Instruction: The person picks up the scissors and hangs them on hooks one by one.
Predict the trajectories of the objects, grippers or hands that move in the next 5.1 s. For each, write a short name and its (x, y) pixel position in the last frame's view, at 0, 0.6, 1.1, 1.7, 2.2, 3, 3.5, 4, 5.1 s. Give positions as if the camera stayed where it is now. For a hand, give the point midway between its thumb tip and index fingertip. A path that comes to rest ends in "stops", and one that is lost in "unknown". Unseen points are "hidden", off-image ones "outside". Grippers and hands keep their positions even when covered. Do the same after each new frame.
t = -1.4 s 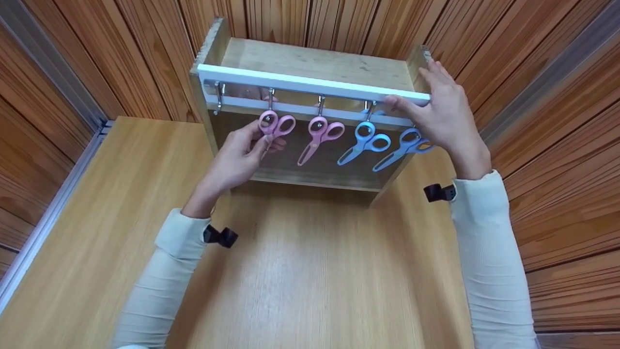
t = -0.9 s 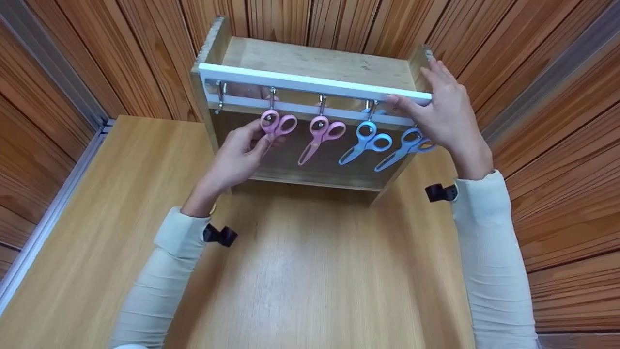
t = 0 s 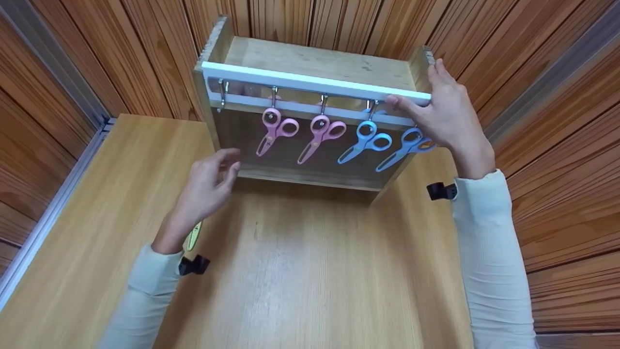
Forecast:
yellow-green scissors: (196, 230) (196, 230) (196, 230) (202, 215) (202, 213) (205, 202) (213, 188) (226, 171) (225, 134)
left hand: (244, 160) (209, 191) (206, 209) (205, 211) (200, 211) (212, 206) (225, 188) (244, 169) (245, 130)

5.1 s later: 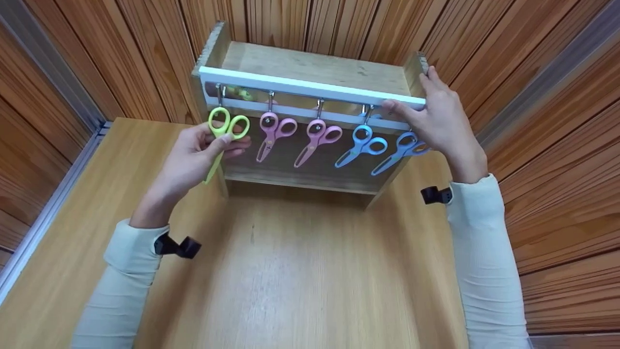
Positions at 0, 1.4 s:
left hand: (242, 134) (226, 140)

